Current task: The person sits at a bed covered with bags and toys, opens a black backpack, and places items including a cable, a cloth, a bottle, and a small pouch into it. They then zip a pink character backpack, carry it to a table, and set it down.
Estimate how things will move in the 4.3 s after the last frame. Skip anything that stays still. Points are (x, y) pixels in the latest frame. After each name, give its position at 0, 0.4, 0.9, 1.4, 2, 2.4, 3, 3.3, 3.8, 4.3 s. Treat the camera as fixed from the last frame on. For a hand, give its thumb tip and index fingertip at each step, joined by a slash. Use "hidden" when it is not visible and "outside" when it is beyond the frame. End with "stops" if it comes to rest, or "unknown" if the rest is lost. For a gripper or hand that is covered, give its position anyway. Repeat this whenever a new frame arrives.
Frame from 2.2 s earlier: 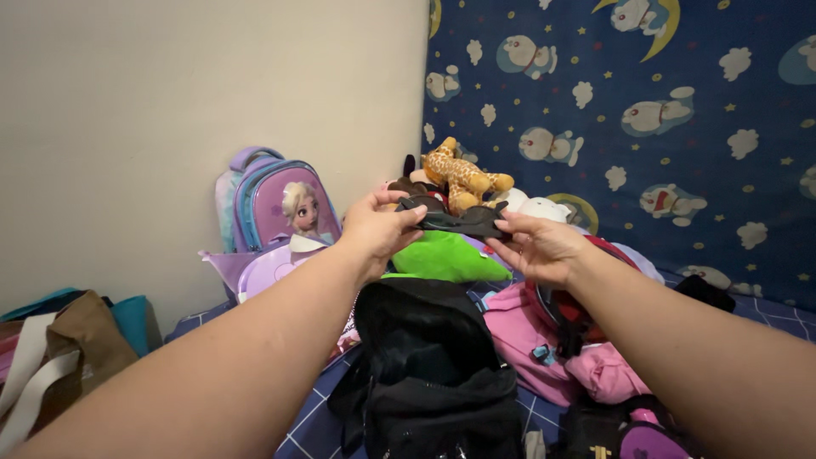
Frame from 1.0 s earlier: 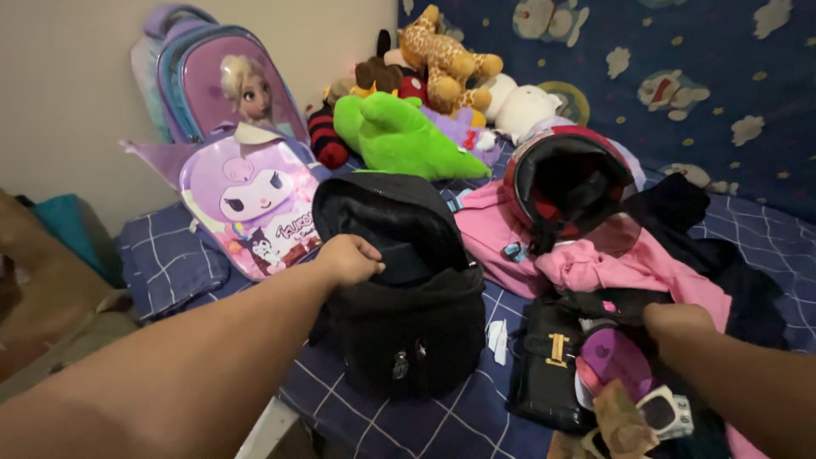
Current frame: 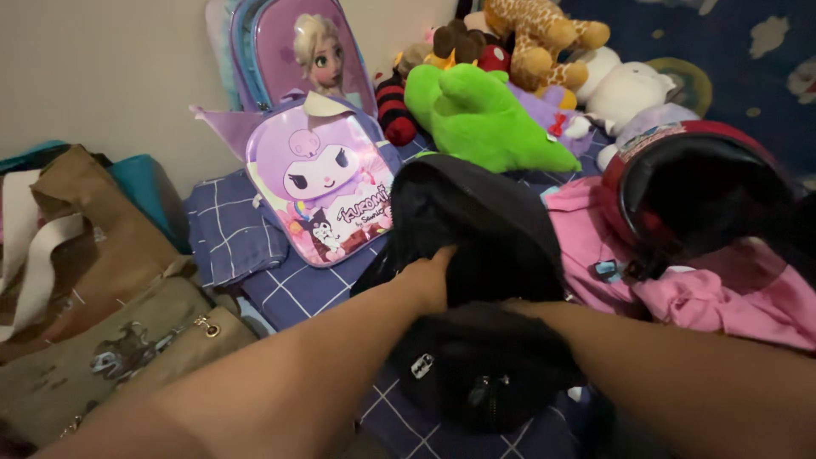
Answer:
black backpack: (478, 300) (482, 301) (481, 329) stops
folded black cloth: hidden hidden (474, 276) (505, 220) (493, 91) (516, 92) (556, 159) (492, 82) (506, 132) (494, 143)
left hand: (452, 307)/(450, 242) (461, 328)/(460, 241) (453, 269)/(441, 244) (500, 244)/(503, 214) (427, 19)/(483, 58) (462, 100)/(529, 119) (534, 54)/(541, 102) (452, 14)/(482, 27) (386, 93)/(460, 107) (379, 105)/(451, 116)
right hand: (483, 331)/(479, 333) (498, 351)/(498, 348) (510, 304)/(506, 293) (565, 207)/(538, 200) (712, 94)/(638, 140) (644, 51)/(584, 57) (662, 90)/(592, 103) (664, 74)/(642, 117) (660, 188)/(622, 180) (645, 195)/(606, 177)

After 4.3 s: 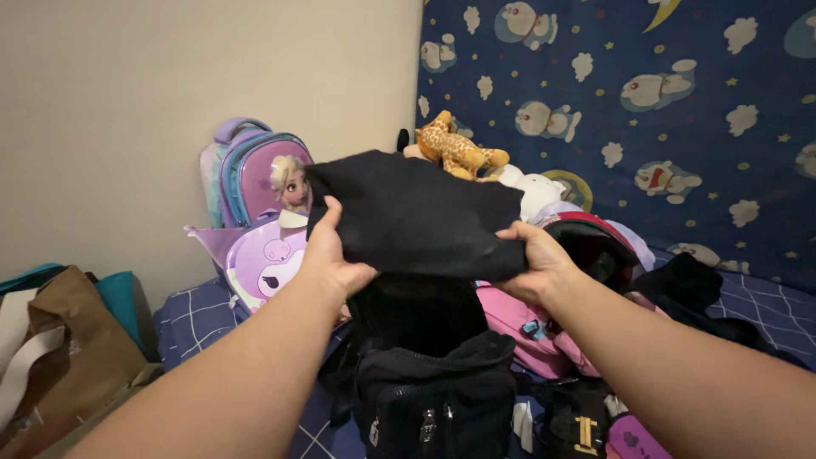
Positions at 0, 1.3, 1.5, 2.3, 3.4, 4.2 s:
black backpack: (427, 376) (425, 366) (419, 365) (424, 370) (433, 358) (436, 361)
folded black cloth: (416, 217) (703, 381) (658, 347) stops
left hand: (329, 189)/(376, 195) (381, 332)/(380, 329) (394, 379)/(386, 329) (387, 405)/(383, 315) (391, 386)/(385, 284) (395, 388)/(385, 291)
right hand: (500, 233)/(482, 228) (760, 418)/(743, 423) (688, 334)/(693, 341) (486, 428)/(473, 433) (437, 398)/(415, 381) (432, 431)/(427, 402)

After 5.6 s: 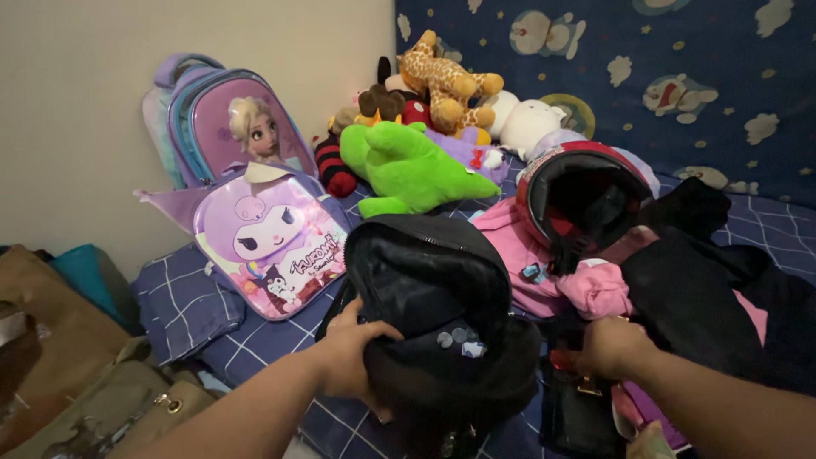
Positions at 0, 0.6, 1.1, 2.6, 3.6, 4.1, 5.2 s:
black backpack: (440, 334) (465, 340) (430, 329) (424, 251) (435, 339) (389, 311) (445, 345)
small red tube: (564, 361) (547, 368) (534, 373) stops
left hand: (380, 423)/(399, 340) (398, 448)/(420, 374) (392, 362)/(401, 334) (343, 183)/(344, 183) (466, 245)/(456, 214) (485, 285)/(483, 274) (432, 209)/(408, 210)
right hand: (558, 368)/(594, 371) (543, 393)/(521, 313) (493, 340)/(476, 315) (520, 197)/(500, 205) (515, 272)/(515, 274) (514, 268)/(512, 265) (444, 248)/(450, 234)

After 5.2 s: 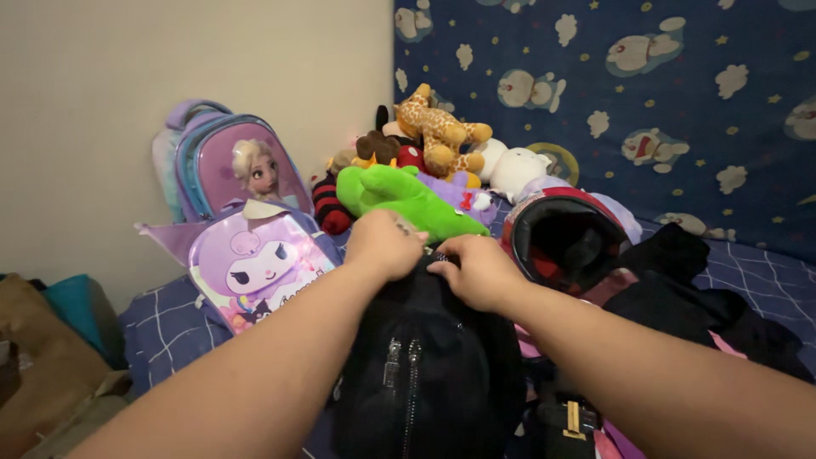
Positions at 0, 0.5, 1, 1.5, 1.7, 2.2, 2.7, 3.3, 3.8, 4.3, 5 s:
black backpack: (431, 363) (423, 312) (422, 276) (406, 240) (415, 243) (413, 244) (417, 249) (357, 306) (342, 319) (347, 362) (347, 362)
pink Kuromi backpack: (525, 338) (525, 338) (525, 338) (525, 338) (525, 338) (525, 338) (525, 338) (525, 338) (525, 338) (514, 267) (513, 271)
red helmet: (565, 240) (565, 240) (565, 240) (565, 240) (565, 240) (565, 240) (565, 240) (565, 240) (565, 240) (565, 240) (587, 191)
left hand: (423, 237)/(402, 237) (318, 294)/(305, 317) (398, 203)/(381, 176) (349, 138)/(326, 151) (351, 142)/(311, 158) (356, 139)/(323, 152) (353, 147)/(322, 161) (326, 227)/(319, 227) (341, 287)/(323, 266) (479, 256)/(471, 244) (499, 258)/(496, 259)
right hand: (433, 272)/(439, 260) (462, 204)/(463, 200) (457, 146)/(457, 129) (480, 170)/(475, 181) (481, 170)/(476, 185) (484, 175)/(485, 188) (485, 170)/(488, 184) (506, 299)/(500, 297) (528, 320)/(523, 325) (525, 278)/(525, 265) (529, 228)/(531, 244)

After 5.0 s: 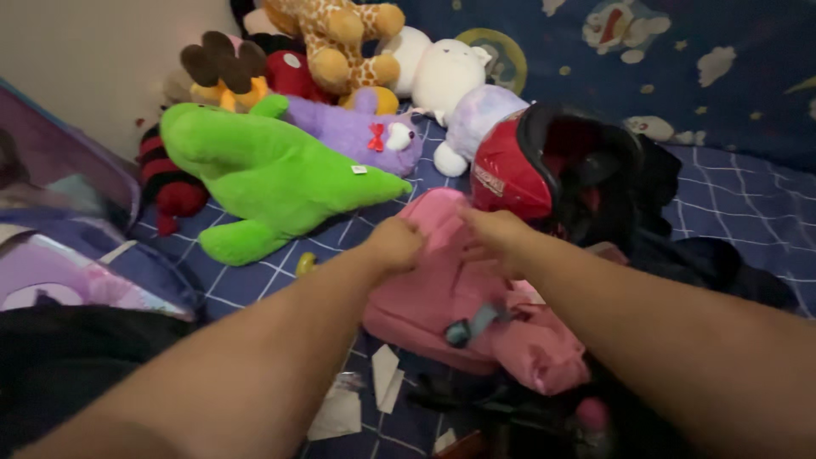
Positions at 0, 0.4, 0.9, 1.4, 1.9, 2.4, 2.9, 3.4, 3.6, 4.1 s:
pink Kuromi backpack: (440, 287) (424, 336) outside hidden outside hidden hidden hidden hidden hidden
red helmet: (555, 172) (514, 229) stops
left hand: (420, 254)/(418, 251) (434, 252)/(422, 256) (326, 214)/(315, 217) (320, 214)/(316, 255) outside unknown
right hand: (459, 208)/(465, 225) (453, 160)/(444, 172) (389, 68)/(418, 83) outside/(386, 336) outside outside outside outside outside (540, 442)/(534, 432)

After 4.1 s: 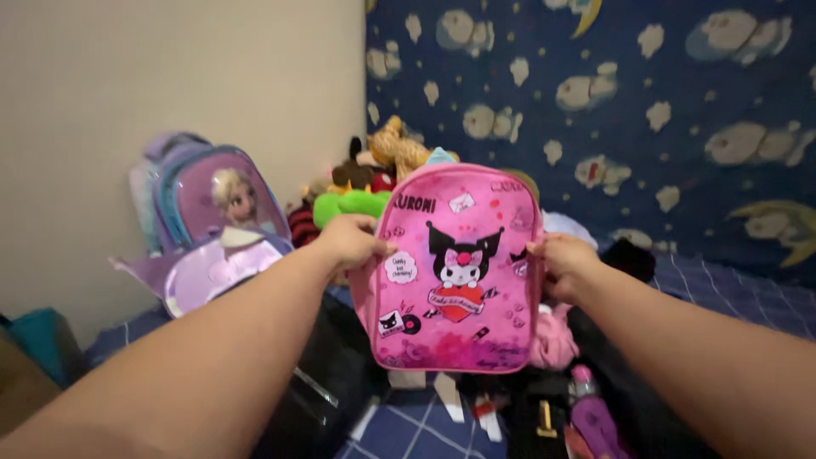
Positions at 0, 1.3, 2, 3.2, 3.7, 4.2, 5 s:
pink Kuromi backpack: (453, 268) (461, 323) (458, 319) (453, 330) (442, 316) (448, 323) (455, 335)
left hand: (398, 246)/(396, 239) (378, 293)/(375, 276) (382, 281)/(380, 266) (446, 260)/(440, 246) (422, 246)/(425, 250) (394, 258)/(406, 254) (439, 323)/(452, 323)
right hand: (526, 242)/(524, 238) (461, 246)/(461, 239) (390, 285)/(396, 282) (448, 232)/(455, 242) (488, 222)/(492, 229) (534, 287)/(525, 288) (480, 272)/(484, 254)

